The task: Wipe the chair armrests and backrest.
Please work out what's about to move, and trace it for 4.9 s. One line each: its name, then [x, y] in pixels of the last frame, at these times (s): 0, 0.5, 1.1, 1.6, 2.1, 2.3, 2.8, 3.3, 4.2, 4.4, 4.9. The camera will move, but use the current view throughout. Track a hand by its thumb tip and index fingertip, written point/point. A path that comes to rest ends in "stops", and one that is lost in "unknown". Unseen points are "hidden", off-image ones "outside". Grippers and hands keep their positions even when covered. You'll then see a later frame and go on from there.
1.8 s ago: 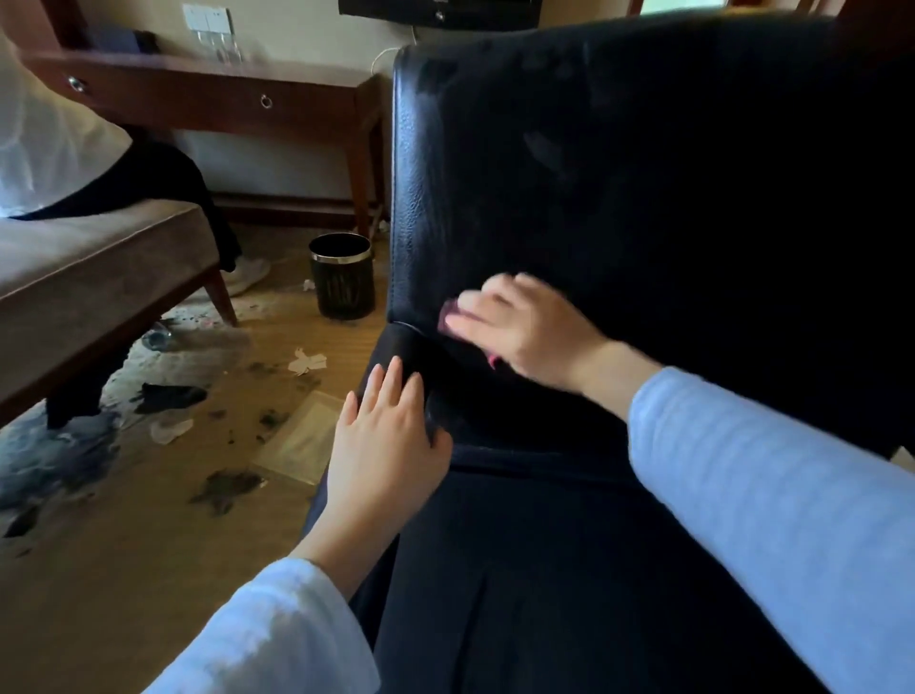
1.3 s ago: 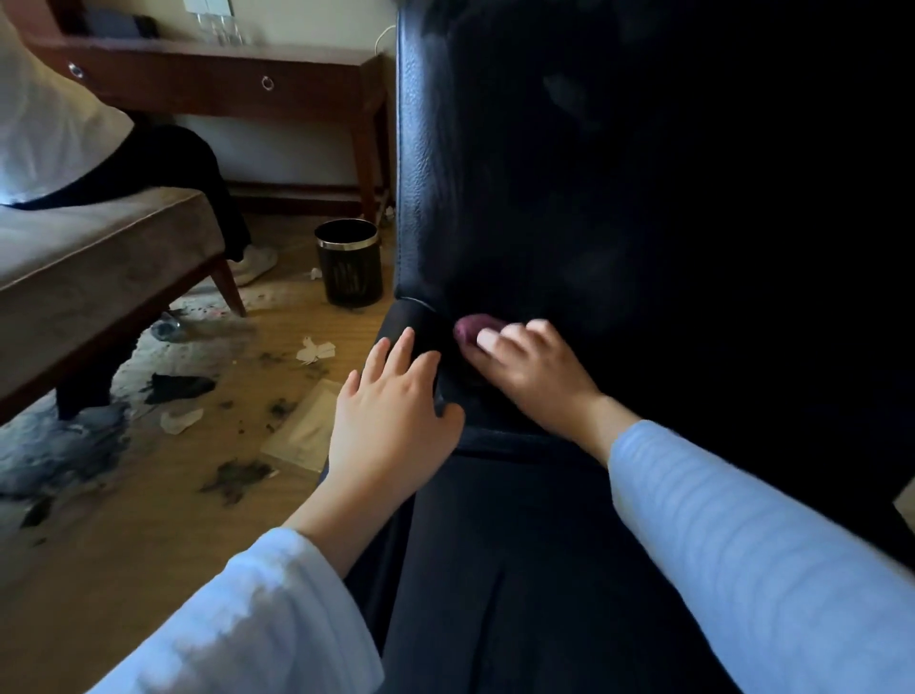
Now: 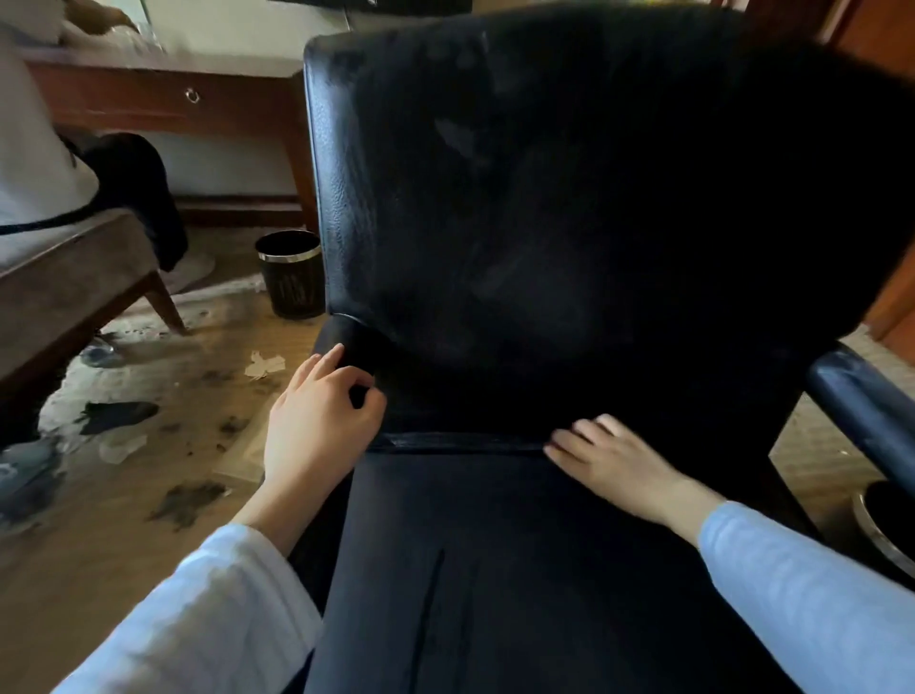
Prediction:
maroon cleaning cloth: hidden [396, 429] [595, 484] [370, 433] [621, 450] [694, 387] [573, 335] [605, 429] [668, 452] [775, 382] [762, 352]
left hand: [374, 383]/[377, 371] [368, 381]/[379, 376] [375, 384]/[386, 385] [361, 382]/[378, 383] [381, 392]/[374, 372] [443, 350]/[430, 274] [478, 285]/[519, 169] [481, 284]/[523, 170] [487, 274]/[525, 173] [478, 272]/[520, 170] [550, 327]/[600, 244]
right hand: [575, 452]/[552, 441] [430, 421]/[432, 429] [579, 430]/[571, 437] [408, 448]/[419, 454] [666, 476]/[635, 440] [722, 366]/[695, 339] [594, 338]/[587, 331] [620, 430]/[620, 437] [696, 439]/[709, 452] [792, 371]/[813, 369] [763, 367]/[769, 357]

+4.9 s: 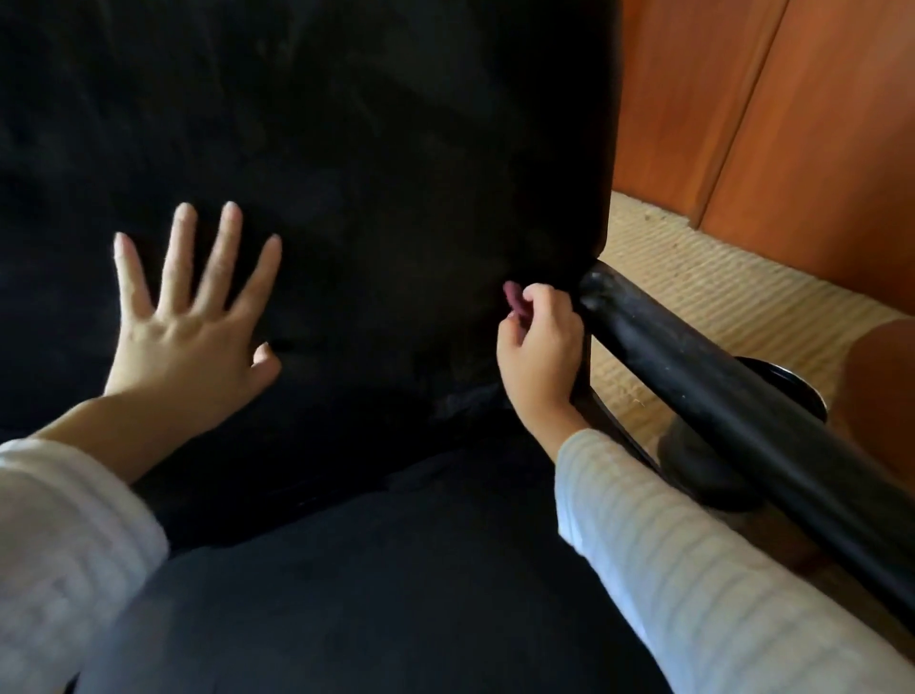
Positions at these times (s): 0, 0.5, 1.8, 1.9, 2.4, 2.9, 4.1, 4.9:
maroon cleaning cloth: [516, 301] [398, 432] [560, 320] [564, 322] [442, 404] [545, 394] [514, 300] [333, 495]
left hand: [265, 353]/[262, 236] [273, 357]/[264, 242] [272, 365]/[269, 246] [273, 364]/[270, 246] [276, 365]/[273, 246] [278, 355]/[273, 246] [277, 361]/[273, 248] [152, 390]/[168, 280]
right hand: [522, 316]/[524, 304] [420, 432]/[404, 433] [553, 324]/[557, 315] [551, 322]/[561, 312] [425, 427]/[410, 415] [561, 380]/[555, 355] [523, 285]/[522, 267] [344, 504]/[330, 494]

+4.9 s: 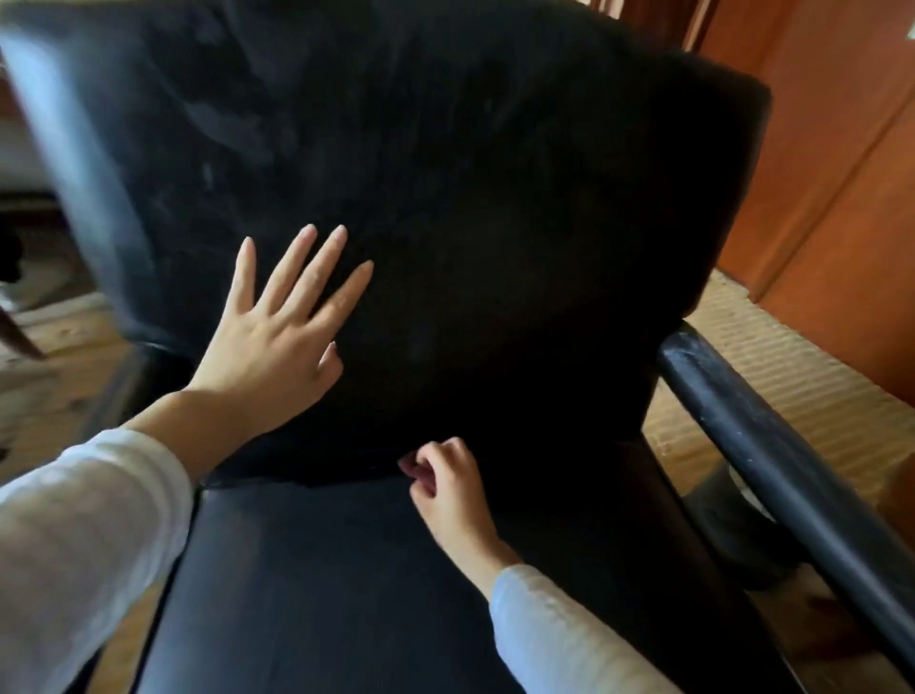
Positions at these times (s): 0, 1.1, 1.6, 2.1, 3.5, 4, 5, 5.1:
maroon cleaning cloth: [417, 469] [414, 534] [384, 471] [273, 504] [813, 467] outside outside outside
left hand: [328, 349]/[363, 266] [119, 680]/[131, 545] [185, 534]/[187, 436] [145, 497]/[152, 419] [805, 475]/[739, 424] outside outside outside
right hand: [425, 479]/[416, 468] [437, 493]/[430, 503] [405, 454]/[403, 447] [291, 466]/[299, 473] [804, 413]/[785, 410] outside outside outside

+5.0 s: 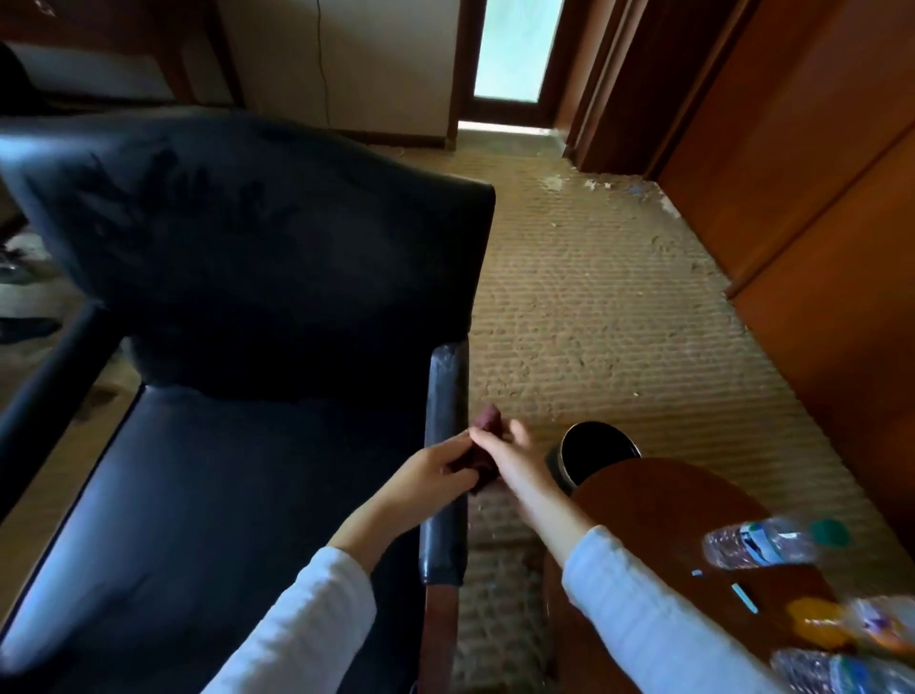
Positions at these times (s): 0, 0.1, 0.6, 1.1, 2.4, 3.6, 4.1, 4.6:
maroon cleaning cloth: [485, 442] [485, 465] [465, 541] [504, 548] outside [474, 508] [489, 519] [454, 568]
black leather armchair: [272, 393] [272, 393] [269, 421] [268, 426] [256, 566] [266, 529] stops
left hand: [470, 470]/[494, 430] [458, 476]/[463, 449] [471, 598]/[431, 567] [460, 609]/[425, 562] outside outside outside outside
right hand: [467, 425]/[475, 426] [487, 453]/[496, 446] [472, 526]/[480, 525] [514, 528]/[516, 526] [514, 675]/[517, 687] [482, 518]/[468, 502] [503, 528]/[486, 509] [471, 582]/[454, 565]

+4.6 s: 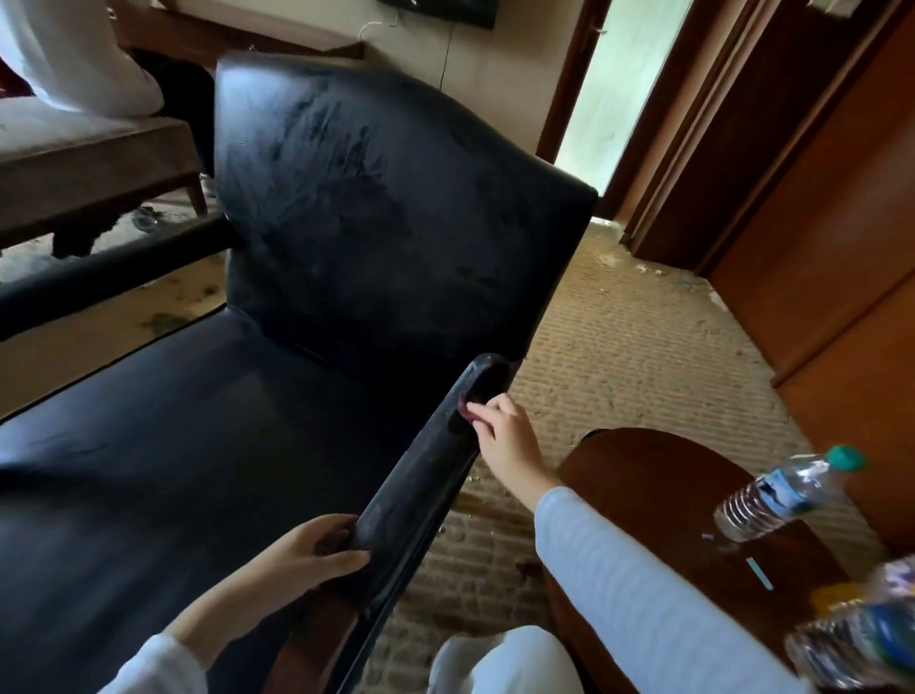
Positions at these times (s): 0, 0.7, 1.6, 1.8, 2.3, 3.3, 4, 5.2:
maroon cleaning cloth: [467, 408] [515, 375] [481, 354] [460, 386] [489, 392] [479, 360] [379, 482] [415, 457]
left hand: [375, 569]/[372, 532] [374, 561]/[372, 521] [374, 560]/[373, 522] [379, 562]/[372, 528] [364, 566]/[372, 536] [365, 556]/[378, 517] [365, 564]/[372, 529] [325, 539]/[365, 533]
right hand: [481, 422]/[468, 408] [524, 368]/[515, 358] [493, 357]/[476, 358] [470, 391]/[454, 391] [494, 372]/[476, 367] [494, 382]/[490, 366] [400, 473]/[378, 486] [391, 442]/[386, 457]

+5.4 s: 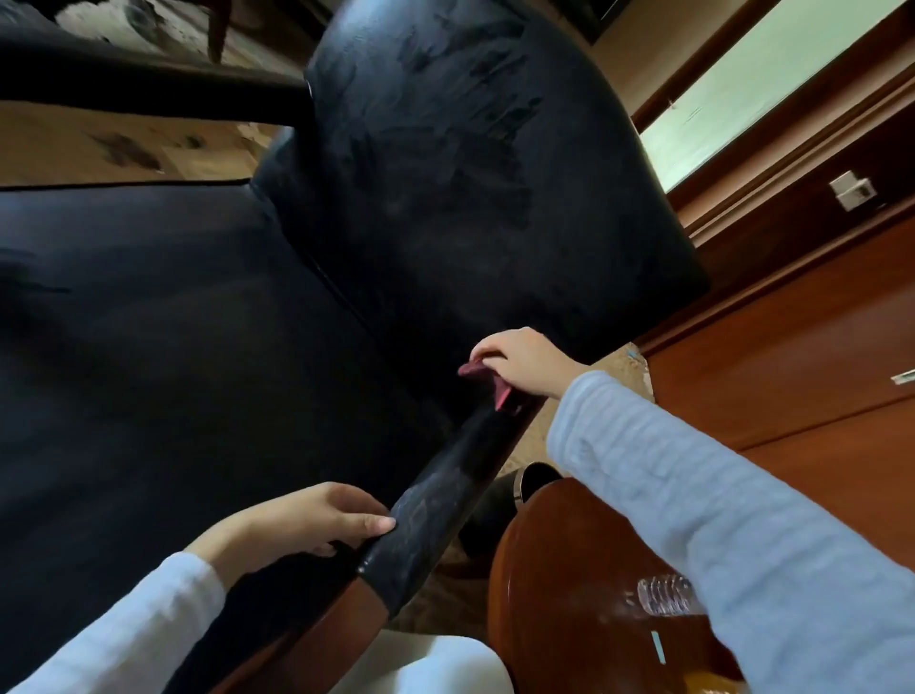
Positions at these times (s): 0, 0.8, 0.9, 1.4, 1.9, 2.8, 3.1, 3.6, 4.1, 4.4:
maroon cleaning cloth: [489, 379] [338, 526] [337, 493] [517, 474] [530, 522] [524, 431] [473, 439] [362, 606] [407, 461] [322, 572]
left hand: [400, 527]/[397, 521] [342, 498]/[348, 505] [339, 475]/[346, 482] [555, 456]/[534, 437] [506, 461]/[553, 484] [367, 584]/[339, 607] [351, 583]/[339, 585] [349, 590]/[341, 601] [354, 586]/[334, 594] [332, 602]/[301, 622]
right hand: [485, 362]/[467, 368] [352, 524]/[345, 528] [350, 491]/[335, 493] [528, 432]/[488, 417] [572, 619]/[578, 596] [518, 434]/[523, 439] [487, 454]/[475, 443] [400, 624]/[364, 604] [423, 455]/[410, 446] [329, 568]/[314, 555]

